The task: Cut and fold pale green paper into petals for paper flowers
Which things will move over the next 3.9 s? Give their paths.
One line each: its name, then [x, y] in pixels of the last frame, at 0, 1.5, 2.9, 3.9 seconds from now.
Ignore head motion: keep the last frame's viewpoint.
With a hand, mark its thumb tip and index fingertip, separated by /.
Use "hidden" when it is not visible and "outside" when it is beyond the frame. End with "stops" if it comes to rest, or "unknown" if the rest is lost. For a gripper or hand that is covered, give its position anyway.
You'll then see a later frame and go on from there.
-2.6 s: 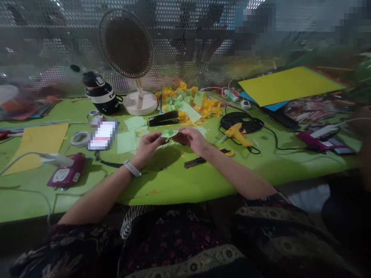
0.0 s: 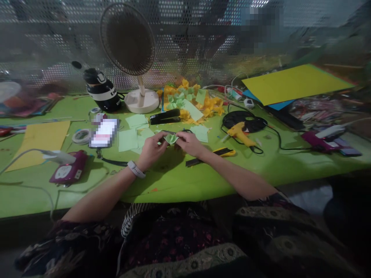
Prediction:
left hand: [169, 141]/[172, 138] [169, 139]/[169, 138] [165, 135]/[161, 138] [170, 137]/[168, 138]
right hand: [173, 139]/[173, 143] [171, 138]/[171, 144] [169, 141]/[165, 122] [164, 147]/[161, 130]

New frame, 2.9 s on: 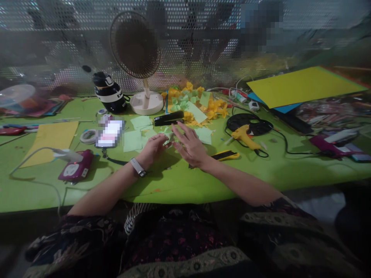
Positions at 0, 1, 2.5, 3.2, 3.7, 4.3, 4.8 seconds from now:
folded pale green paper petal: [169, 137] [171, 137] [171, 136] [178, 131] [173, 134] [174, 133] [177, 132]
left hand: [169, 136]/[165, 139] [174, 139]/[172, 139] [174, 141]/[171, 141] [178, 142]/[172, 140] [177, 141]/[171, 137] [177, 139]/[172, 139] [179, 143]/[174, 139]
right hand: [173, 143]/[169, 124] [168, 148]/[165, 131] [176, 141]/[168, 131] [180, 133]/[179, 133] [177, 137]/[178, 136] [177, 137]/[180, 136] [178, 135]/[182, 135]

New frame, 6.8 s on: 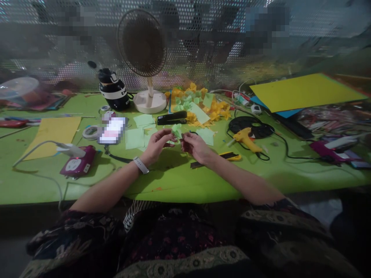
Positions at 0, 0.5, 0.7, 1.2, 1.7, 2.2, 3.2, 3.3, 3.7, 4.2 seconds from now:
small pale green paper sheet: hidden hidden hidden hidden hidden hidden hidden hidden [146, 132] [154, 124]
left hand: [174, 134]/[173, 133] [173, 140]/[173, 144] [172, 139]/[173, 138] [177, 138]/[174, 139] [176, 141]/[178, 134] [175, 141]/[179, 137] [164, 126]/[163, 122] [156, 123]/[155, 121] [152, 134]/[148, 133] [155, 121]/[148, 121]
right hand: [179, 136]/[183, 139] [176, 141]/[178, 136] [181, 137]/[179, 136] [181, 138]/[178, 136] [183, 139]/[181, 140] [182, 140]/[180, 140] [185, 134]/[184, 136] [185, 136]/[184, 137] [187, 136]/[186, 135] [191, 140]/[193, 136]

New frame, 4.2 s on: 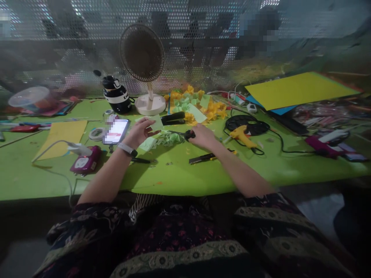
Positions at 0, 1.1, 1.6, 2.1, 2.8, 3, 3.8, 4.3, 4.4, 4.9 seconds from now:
black-handled scissors: [185, 134] [181, 132] [179, 134] [178, 136] stops
small pale green paper sheet: [155, 124] [158, 123] [160, 120] [161, 122] [162, 123] [162, 123] [162, 123] [161, 123] stops
left hand: [155, 122]/[149, 122] [165, 127]/[160, 126] [165, 125]/[154, 126] [168, 126]/[164, 127] [169, 127]/[165, 127] [169, 127]/[164, 128] [169, 127]/[162, 130] [169, 127]/[162, 130] [168, 126]/[162, 130] [164, 121]/[162, 127]
right hand: [190, 139]/[191, 135] [179, 137]/[185, 136] [176, 139]/[183, 139] [172, 146]/[179, 142] [172, 144]/[180, 142] [172, 144]/[180, 143] [173, 143]/[181, 144] stops

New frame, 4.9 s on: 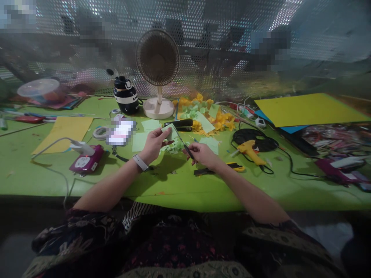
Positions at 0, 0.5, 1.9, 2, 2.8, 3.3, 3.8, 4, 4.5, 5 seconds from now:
black-handled scissors: [185, 146] [185, 146] [184, 148] [184, 148] [193, 139] [191, 142] [189, 147] stops
small pale green paper sheet: [170, 132] [171, 132] [172, 137] [172, 137] [166, 137] [166, 137] [167, 137] [167, 137] [166, 136] [169, 148]
thin pale green paper strip: hidden hidden hidden hidden [171, 134] [170, 135] [171, 137] [172, 137] [174, 133] [176, 128]
left hand: [173, 128]/[169, 133] [174, 129]/[170, 133] [173, 132]/[172, 122] [172, 132]/[172, 122] [169, 134]/[167, 124] [170, 135]/[168, 126] [171, 136]/[169, 126] [172, 139]/[169, 126] [175, 137]/[171, 127] [173, 136]/[173, 133]
right hand: [178, 152]/[187, 155] [177, 152]/[186, 155] [176, 153]/[186, 157] [176, 154]/[185, 157] [186, 143]/[191, 148] [190, 146]/[195, 148] [189, 143]/[189, 143] [179, 146]/[178, 143] [168, 136]/[172, 137] [178, 127]/[184, 130]

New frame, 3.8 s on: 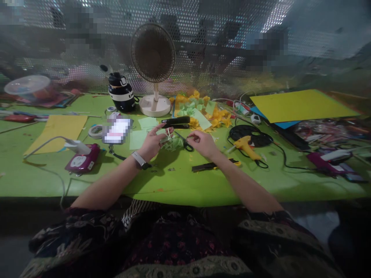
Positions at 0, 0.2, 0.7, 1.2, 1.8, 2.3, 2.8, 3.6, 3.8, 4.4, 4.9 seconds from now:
small pale green paper sheet: [164, 134] [165, 135] [164, 133] [167, 145] hidden hidden hidden hidden hidden hidden hidden
thin pale green paper strip: [169, 134] [170, 134] [172, 130] [174, 125] [174, 130] [174, 134] [175, 129] [175, 129] [175, 128] [179, 134] [179, 134]
slim blue craft tool: hidden hidden hidden hidden hidden hidden hidden [196, 136] [198, 127] [191, 130] [194, 128]
left hand: [169, 133]/[166, 123] [169, 136]/[166, 123] [173, 134]/[169, 124] [171, 133]/[170, 130] [164, 117]/[168, 136] [167, 121]/[169, 139] [173, 131]/[172, 133] [174, 133]/[173, 135] [175, 133]/[174, 135] [180, 138]/[178, 139] [179, 138]/[179, 138]
right hand: [187, 140]/[187, 139] [177, 142]/[176, 140] [166, 133]/[169, 134] [175, 123]/[181, 127] [177, 143]/[173, 147] [177, 143]/[173, 147] [178, 140]/[176, 138] [198, 140]/[199, 141] [198, 132]/[200, 132] [175, 130]/[183, 135] [178, 127]/[186, 133]

